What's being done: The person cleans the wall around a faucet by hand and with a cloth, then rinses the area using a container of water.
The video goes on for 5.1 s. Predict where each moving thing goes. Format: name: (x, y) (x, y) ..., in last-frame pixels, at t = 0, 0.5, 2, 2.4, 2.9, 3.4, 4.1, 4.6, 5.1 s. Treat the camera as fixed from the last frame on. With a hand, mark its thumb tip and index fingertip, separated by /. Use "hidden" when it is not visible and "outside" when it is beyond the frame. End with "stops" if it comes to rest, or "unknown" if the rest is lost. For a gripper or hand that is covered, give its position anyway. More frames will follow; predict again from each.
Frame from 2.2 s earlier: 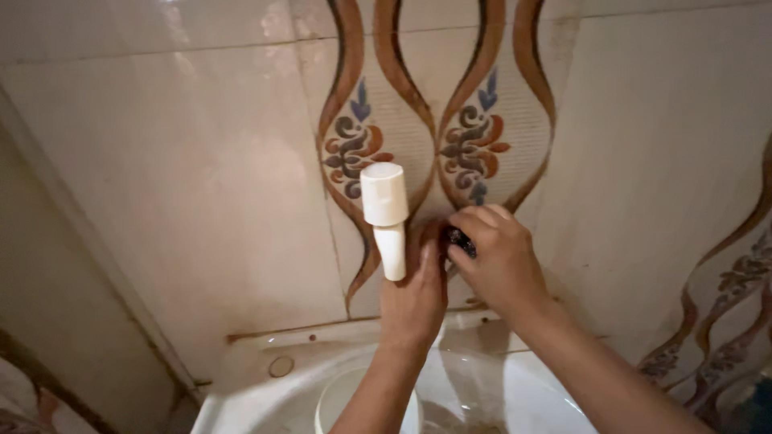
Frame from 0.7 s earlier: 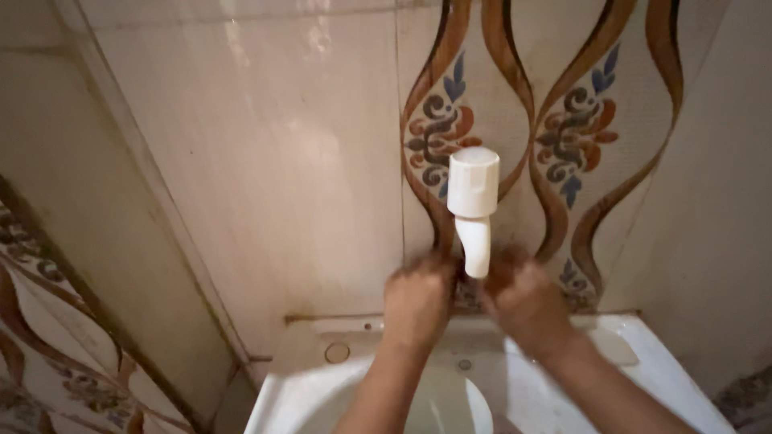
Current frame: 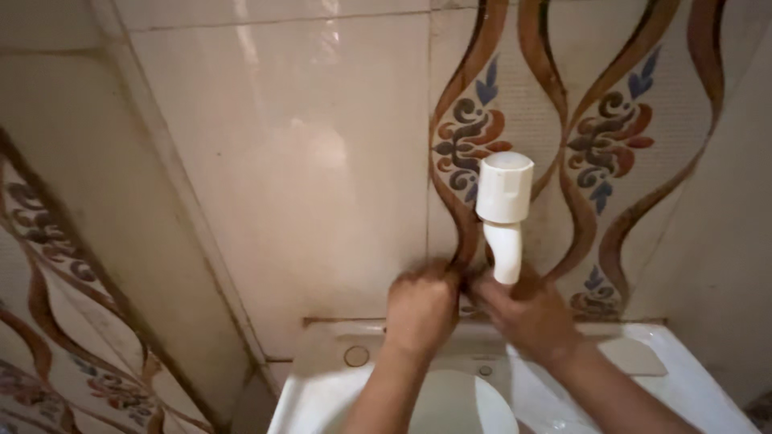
dark purple cloth: (464, 289) (431, 301) (362, 291) (356, 291) (338, 299) (324, 298) (428, 301) (647, 350) (655, 353)
left hand: (448, 287)/(453, 284) (416, 309)/(421, 306) (345, 299)/(351, 295) (338, 303)/(345, 293) (333, 307)/(335, 301) (316, 302)/(323, 298) (381, 325)/(388, 311) (622, 353)/(625, 344) (629, 367)/(624, 345)
right hand: (487, 302)/(478, 286) (445, 320)/(443, 314) (371, 303)/(366, 293) (355, 303)/(358, 294) (340, 313)/(333, 303) (329, 315)/(327, 307) (447, 320)/(431, 291) (640, 339)/(636, 337) (640, 359)/(636, 334)

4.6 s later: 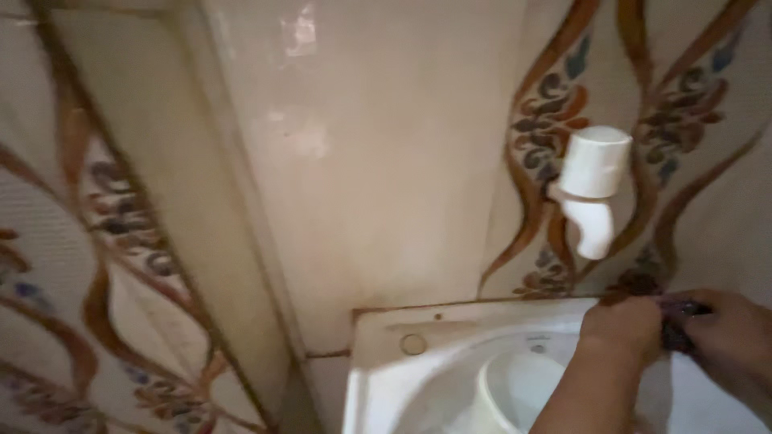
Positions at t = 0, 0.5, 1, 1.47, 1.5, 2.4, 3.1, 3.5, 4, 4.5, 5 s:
dark purple cloth: (677, 323) (684, 325) (677, 321) (682, 324) (680, 329) (441, 299) (355, 300) (358, 299) (359, 253) (364, 240) (376, 288)
left hand: (656, 327)/(654, 319) (662, 340)/(653, 320) (656, 336)/(654, 324) (654, 338)/(653, 322) (652, 346)/(650, 330) (437, 309)/(437, 280) (347, 300)/(352, 284) (350, 297)/(355, 284) (347, 254)/(353, 240) (354, 245)/(359, 231) (362, 294)/(374, 274)
right hand: (668, 313)/(662, 312) (671, 331)/(662, 309) (691, 327)/(672, 315) (681, 333)/(665, 301) (682, 334)/(665, 301) (467, 319)/(448, 295) (378, 311)/(359, 298) (380, 308)/(359, 294) (379, 263)/(358, 249) (378, 251)/(364, 237) (401, 304)/(382, 290)

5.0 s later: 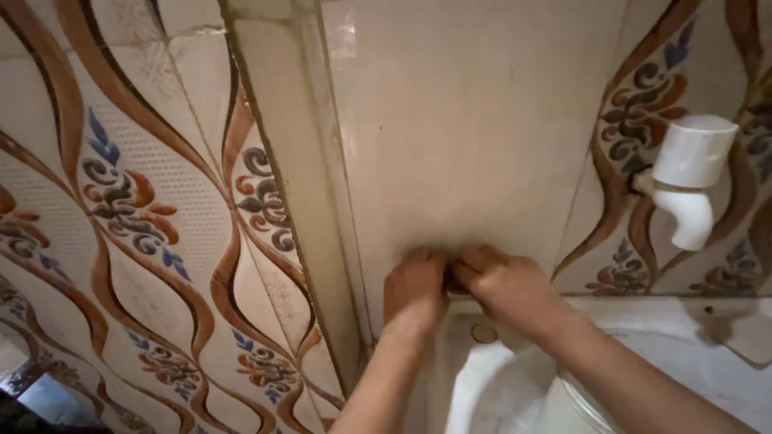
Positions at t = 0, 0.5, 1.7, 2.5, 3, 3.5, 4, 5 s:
dark purple cloth: (451, 277) (466, 213) (453, 273) (444, 272) (436, 238) (417, 212) (410, 298) (443, 240)
left hand: (436, 283)/(448, 265) (448, 215)/(456, 205) (434, 282)/(446, 261) (428, 278)/(438, 264) (425, 239)/(429, 226) (406, 219)/(411, 208) (413, 290)/(406, 284) (435, 245)/(435, 234)
right hand: (478, 294)/(460, 280) (480, 221)/(471, 207) (469, 281)/(461, 273) (463, 276)/(441, 265) (464, 245)/(438, 234) (434, 216)/(418, 208) (437, 302)/(411, 283) (464, 246)/(454, 240)

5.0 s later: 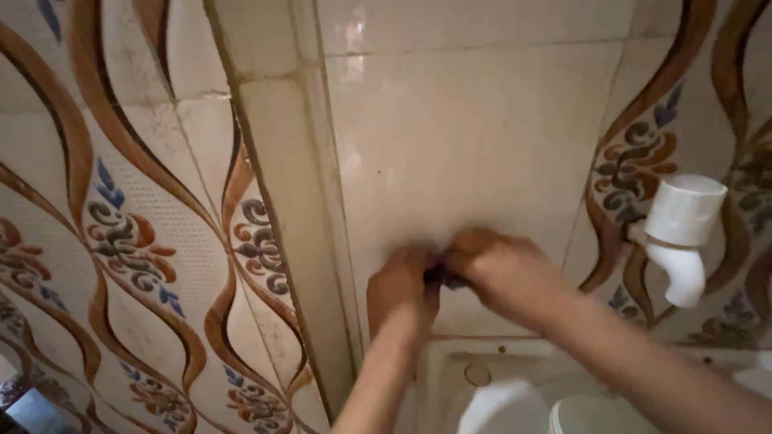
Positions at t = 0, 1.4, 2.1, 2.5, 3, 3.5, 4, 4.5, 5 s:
dark purple cloth: (444, 272) (438, 334) (485, 259) (490, 296) (478, 275) (470, 210) (460, 285) (470, 284) (524, 200)
left hand: (435, 277)/(436, 265) (425, 337)/(430, 322) (476, 264)/(484, 256) (474, 299)/(483, 291) (461, 276)/(470, 266) (448, 211)/(455, 199) (442, 287)/(447, 273) (448, 282)/(453, 266) (496, 207)/(512, 188)
right hand: (464, 279)/(454, 273) (471, 367)/(450, 343) (515, 269)/(497, 253) (507, 298)/(499, 293) (505, 283)/(486, 279) (498, 213)/(476, 193) (486, 290)/(466, 285) (494, 283)/(477, 271) (549, 220)/(531, 191)

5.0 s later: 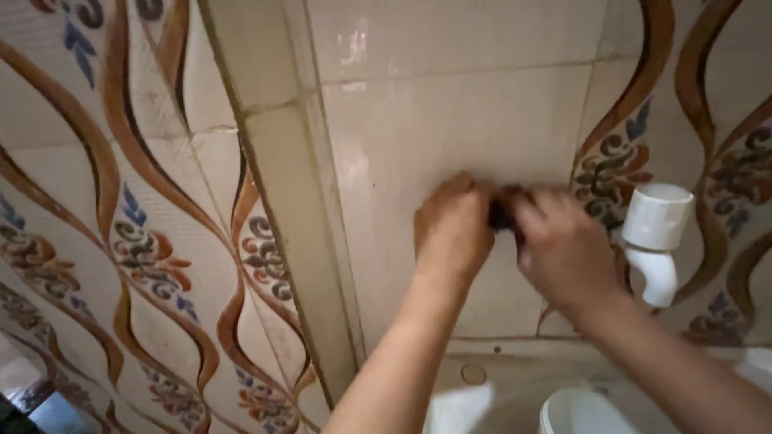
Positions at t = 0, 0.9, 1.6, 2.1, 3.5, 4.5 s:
dark purple cloth: (502, 211) (518, 227) (517, 255) (526, 267) (493, 354) (439, 354)
left hand: (477, 218)/(491, 200) (500, 224)/(507, 213) (498, 257)/(508, 256) (504, 272)/(512, 264) (471, 358)/(470, 353) (450, 372)/(437, 360)
right hand: (524, 229)/(506, 203) (550, 234)/(525, 207) (547, 273)/(526, 254) (558, 286)/(535, 262) (502, 347)/(487, 342) (443, 369)/(443, 364)

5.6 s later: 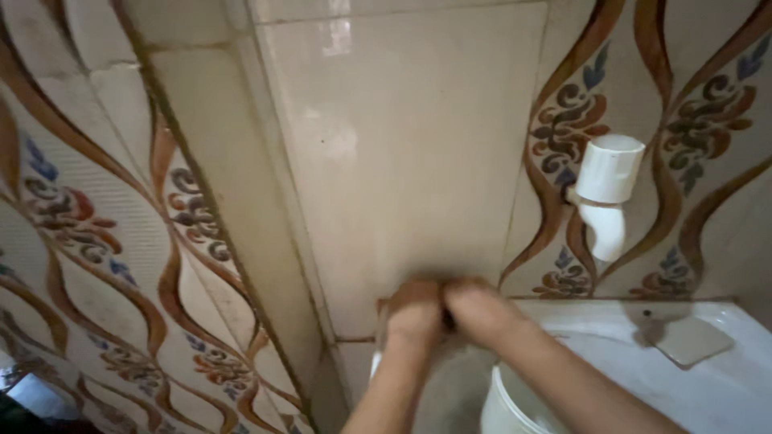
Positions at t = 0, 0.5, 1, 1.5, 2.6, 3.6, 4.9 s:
dark purple cloth: (446, 316) (469, 318) (456, 320) (547, 309) (682, 326) (724, 209) (719, 240)
left hand: (437, 303)/(431, 303) (467, 307)/(452, 303) (444, 333)/(438, 324) (522, 306)/(521, 307) (689, 353)/(657, 333) (686, 221)/(683, 206) (706, 248)/(708, 242)
right hand: (453, 316)/(453, 313) (475, 326)/(476, 318) (463, 316)/(462, 307) (553, 320)/(547, 306) (706, 333)/(684, 313) (744, 224)/(723, 202) (742, 283)/(728, 251)

